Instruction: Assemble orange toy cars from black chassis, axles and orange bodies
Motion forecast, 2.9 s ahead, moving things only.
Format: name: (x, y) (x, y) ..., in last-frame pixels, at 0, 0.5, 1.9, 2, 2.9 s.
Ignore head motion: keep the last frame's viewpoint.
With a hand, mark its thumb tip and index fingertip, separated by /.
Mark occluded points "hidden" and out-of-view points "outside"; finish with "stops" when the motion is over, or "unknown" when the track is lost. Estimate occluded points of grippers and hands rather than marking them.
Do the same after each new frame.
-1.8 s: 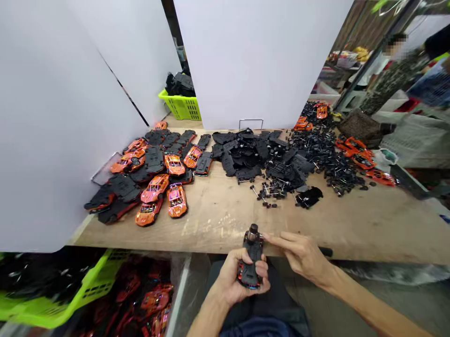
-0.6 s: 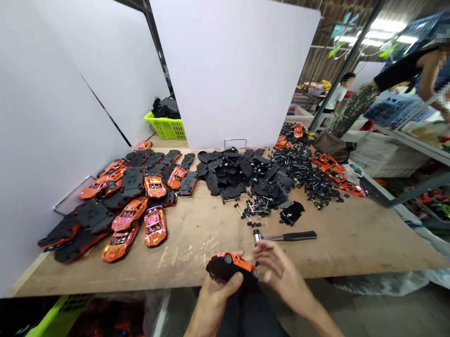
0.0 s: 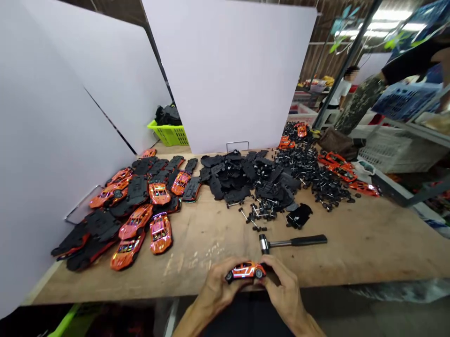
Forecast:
black toy car chassis: (300, 216) (300, 216) (294, 221) (293, 220) (238, 240)
left hand: (251, 284)/(251, 268) (247, 284)/(245, 266) (251, 206)/(253, 201) (264, 213)/(267, 208) (237, 227)/(233, 225)
right hand: (260, 277)/(258, 268) (254, 274)/(251, 263) (297, 214)/(302, 208) (298, 215)/(302, 210) (314, 205)/(317, 203)

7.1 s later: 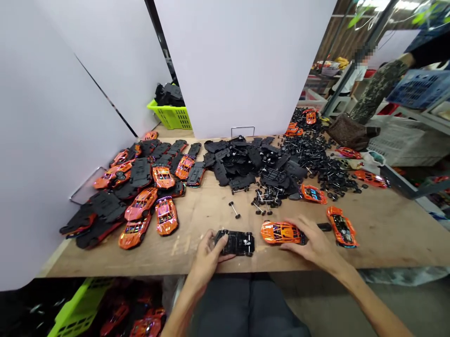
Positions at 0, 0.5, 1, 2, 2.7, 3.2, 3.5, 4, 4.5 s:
small hammer with black handle: (322, 227) (322, 227) (322, 227) (322, 227) (322, 227) (322, 227) (322, 227) (322, 227) (285, 237)
black toy car chassis: (234, 243) (238, 257) (241, 252) (248, 244) hidden hidden hidden (258, 268) (250, 281)
orange toy car body: (283, 233) (243, 246) (239, 245) (248, 250) (248, 231) (247, 241) (247, 251) (246, 270) (240, 294)
left hand: (229, 236)/(222, 238) (218, 228)/(235, 235) (234, 237)/(230, 242) (249, 257)/(249, 249) (256, 240)/(248, 230) unknown
right hand: (284, 244)/(285, 222) (245, 257)/(238, 236) (238, 260)/(235, 239) (253, 250)/(252, 245) (255, 249)/(262, 226) (255, 244)/(257, 240) unknown

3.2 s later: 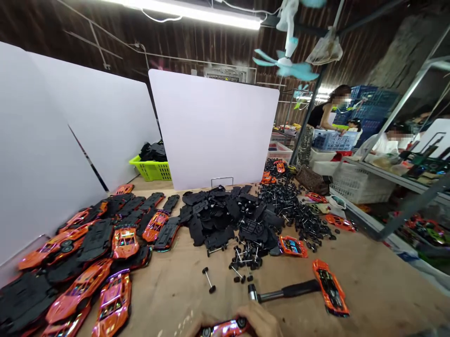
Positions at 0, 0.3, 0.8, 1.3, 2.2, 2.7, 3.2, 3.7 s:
small hammer with black handle: (285, 292) (285, 292) (285, 292) (266, 312) (266, 327) (271, 315) (272, 310) (272, 310)
orange toy car body: (224, 329) outside outside outside outside outside outside outside

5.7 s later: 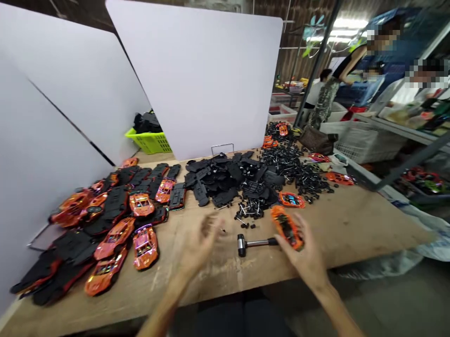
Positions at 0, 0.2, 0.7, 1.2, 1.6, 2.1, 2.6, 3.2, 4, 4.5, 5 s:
orange car body with silver interior: (287, 228) (246, 237) (211, 248) (225, 227) (229, 228) (229, 228) (229, 228) (229, 228) (231, 210) (219, 226) (203, 266)
black toy car chassis: hidden hidden hidden hidden (256, 190) (223, 211) (212, 258) (216, 268) (212, 260) (209, 265) (202, 279)
left hand: (214, 218)/(212, 213) (244, 228)/(245, 225) (203, 237)/(209, 235) (221, 219)/(217, 221) (220, 215)/(212, 213) (227, 210)/(223, 211) (203, 244)/(200, 248) (206, 263)/(204, 267) (206, 257)/(197, 260) (203, 257)/(197, 260) (190, 251)/(197, 260)
right hand: (279, 237)/(293, 216) (258, 245)/(262, 219) (252, 223)/(252, 224) (283, 206)/(285, 191) (255, 189)/(257, 182) (250, 204)/(247, 199) (252, 210)/(254, 210) (207, 291)/(206, 241) (228, 213)/(226, 209) (218, 237)/(221, 216) (212, 279)/(207, 254)

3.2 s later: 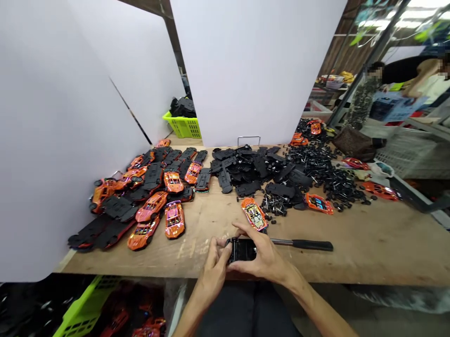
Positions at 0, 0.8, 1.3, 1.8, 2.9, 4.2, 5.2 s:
orange car body with silver interior: (254, 213) (259, 200) (244, 212) (230, 246) (228, 245) (265, 247) (262, 247)
black toy car chassis: (240, 251) (236, 242) (233, 246) (226, 257) hidden hidden (262, 244)
left hand: (231, 243)/(226, 247) (233, 238)/(221, 239) (230, 237)/(220, 239) (218, 230)/(221, 239) (228, 240)/(218, 244) (265, 253)/(259, 252) (256, 245)/(257, 249)
right hand: (231, 269)/(233, 224) (254, 202)/(252, 198) (240, 223)/(245, 204) (235, 260)/(232, 236) (232, 267)/(231, 237) (260, 251)/(264, 241) (263, 255)/(266, 246)

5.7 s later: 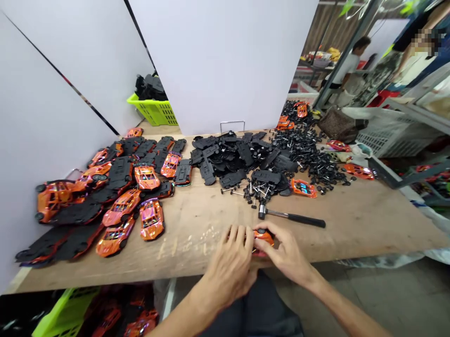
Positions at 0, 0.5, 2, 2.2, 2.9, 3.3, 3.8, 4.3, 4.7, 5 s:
small hammer with black handle: (291, 217) (297, 228) (288, 235) (291, 228) stops
orange car body with silver interior: (260, 241) (231, 260) (233, 311) (239, 251) (243, 249) (244, 255) (237, 255) (110, 164) hidden hidden
black toy car chassis: (243, 249) (240, 263) (243, 293) (230, 260) (244, 257) (242, 263) (233, 265) (120, 160) hidden hidden
orange car body with blue interior: (303, 188) (303, 188) (303, 188) (303, 188) (303, 188) (303, 188) (303, 188) (303, 188) (303, 188) (307, 199)
left hand: (255, 259)/(257, 243) (242, 272)/(247, 265) (247, 289)/(256, 287) (235, 265)/(234, 243) (249, 257)/(249, 242) (248, 262)/(247, 246) (249, 267)/(245, 251) (125, 172)/(110, 174) (200, 183)/(196, 181) (259, 192)/(263, 186)
right hand: (256, 240)/(253, 235) (287, 227)/(285, 229) (280, 235)/(269, 226) (257, 273)/(256, 245) (257, 249)/(256, 241) (255, 260)/(253, 249) (253, 257)/(248, 240) (283, 222)/(280, 215) (308, 195)/(310, 180) (300, 204)/(300, 190)

